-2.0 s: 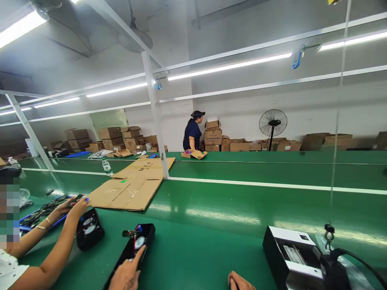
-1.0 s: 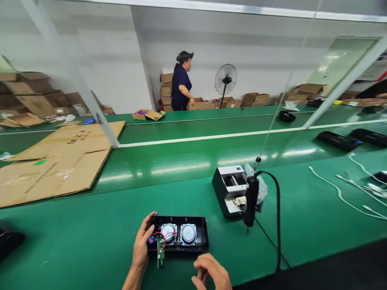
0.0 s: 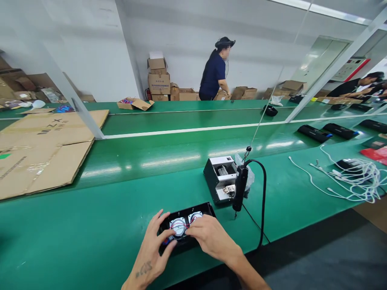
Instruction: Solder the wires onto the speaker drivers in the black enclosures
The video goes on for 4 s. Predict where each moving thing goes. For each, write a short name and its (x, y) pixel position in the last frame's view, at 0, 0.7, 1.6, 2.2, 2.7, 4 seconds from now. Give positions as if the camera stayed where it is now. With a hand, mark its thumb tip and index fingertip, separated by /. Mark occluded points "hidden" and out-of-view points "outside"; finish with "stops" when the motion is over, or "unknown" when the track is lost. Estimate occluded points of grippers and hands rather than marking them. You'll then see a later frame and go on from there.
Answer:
black speaker enclosure with two drivers: (186, 227) (188, 227) (184, 212) (185, 212) (188, 215) (192, 220)
black corded electric screwdriver: (240, 188) (240, 188) (240, 188) (240, 188) (240, 188) (254, 205)
left hand: (172, 239)/(175, 232) (175, 247)/(178, 235) (178, 221)/(169, 217) (179, 223)/(171, 218) (177, 234)/(177, 227) (188, 240)/(182, 237)
right hand: (191, 232)/(183, 236) (189, 240)/(184, 246) (179, 222)/(176, 208) (180, 223)/(180, 212) (181, 231)/(174, 218) (229, 204)/(232, 199)

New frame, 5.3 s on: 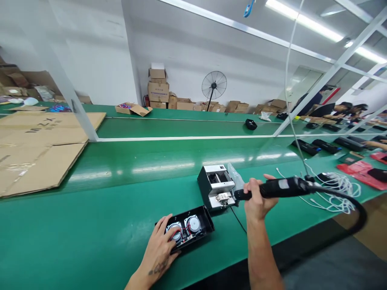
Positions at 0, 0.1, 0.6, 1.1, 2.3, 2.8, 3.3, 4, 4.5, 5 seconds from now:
black speaker enclosure with two drivers: (185, 230) (185, 229) (185, 230) (183, 229) (183, 227) (177, 234) (178, 232) (177, 231) (177, 229) (177, 233)
black corded electric screwdriver: (272, 189) (257, 187) (237, 203) (215, 232) (195, 237) (249, 193) (246, 224) (223, 227) (238, 225) (255, 224)
left hand: (180, 253)/(175, 247) (180, 253)/(174, 247) (179, 252)/(175, 246) (183, 250)/(178, 245) (181, 245)/(183, 235) (178, 252)/(178, 243) (182, 246)/(183, 243) (182, 246)/(184, 243) (183, 247)/(182, 247) (140, 242)/(157, 239)
right hand: (249, 178)/(261, 177) (240, 180)/(250, 179) (221, 199)/(227, 194) (190, 234)/(197, 226) (174, 238)/(182, 233) (232, 184)/(240, 185) (226, 218)/(230, 215) (201, 225)/(207, 221) unknown

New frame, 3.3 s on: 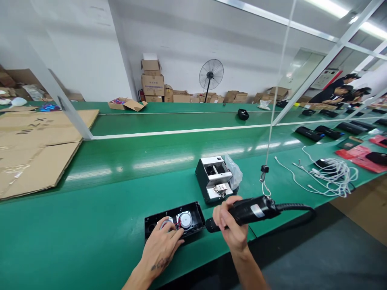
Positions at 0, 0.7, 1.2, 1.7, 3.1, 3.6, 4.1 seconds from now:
black speaker enclosure with two drivers: (175, 224) (174, 223) (174, 221) (172, 225) (147, 152) stops
black speaker enclosure with two drivers: hidden hidden hidden (14, 246) (14, 246) (110, 240) (147, 235)
black corded electric screwdriver: (243, 213) (220, 216) (235, 214) (252, 212) (228, 190) stops
left hand: (182, 236)/(183, 232) (182, 236)/(184, 233) (183, 237)/(182, 237) (140, 234)/(157, 231) unknown
right hand: (222, 208)/(226, 205) (198, 215)/(204, 211) unknown

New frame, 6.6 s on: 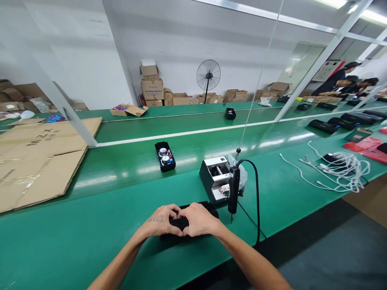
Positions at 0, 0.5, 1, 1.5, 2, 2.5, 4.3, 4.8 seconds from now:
black speaker enclosure with two drivers: (189, 221) (190, 223) (190, 221) (191, 230) (191, 231) (193, 228) (192, 230) (183, 233)
black corded electric screwdriver: (233, 190) (233, 190) (233, 190) (233, 187) (246, 197) (242, 179) (227, 224) (243, 178)
left hand: (181, 236)/(172, 228) (182, 240)/(174, 232) (183, 236)/(172, 229) (181, 251)/(178, 246) (188, 252)/(183, 247) (190, 251)/(186, 244) (190, 251)/(187, 244) (180, 251)/(179, 248)
right hand: (182, 236)/(180, 223) (185, 236)/(181, 225) (184, 233)/(178, 224) (227, 189)/(233, 179) (233, 192)/(238, 191) (227, 180)/(231, 176) (202, 221)/(209, 216) (226, 179)/(232, 176)

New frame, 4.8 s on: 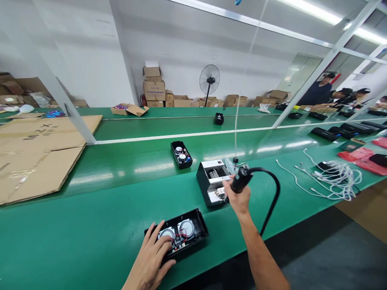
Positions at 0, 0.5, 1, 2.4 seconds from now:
black corded electric screwdriver: (239, 182) (234, 230) (222, 228) (233, 238)
left hand: (173, 253)/(173, 250) (183, 252)/(181, 251) stops
right hand: (223, 182)/(228, 180) (212, 225)/(217, 216) (200, 227)/(205, 217) (209, 232)/(214, 225)

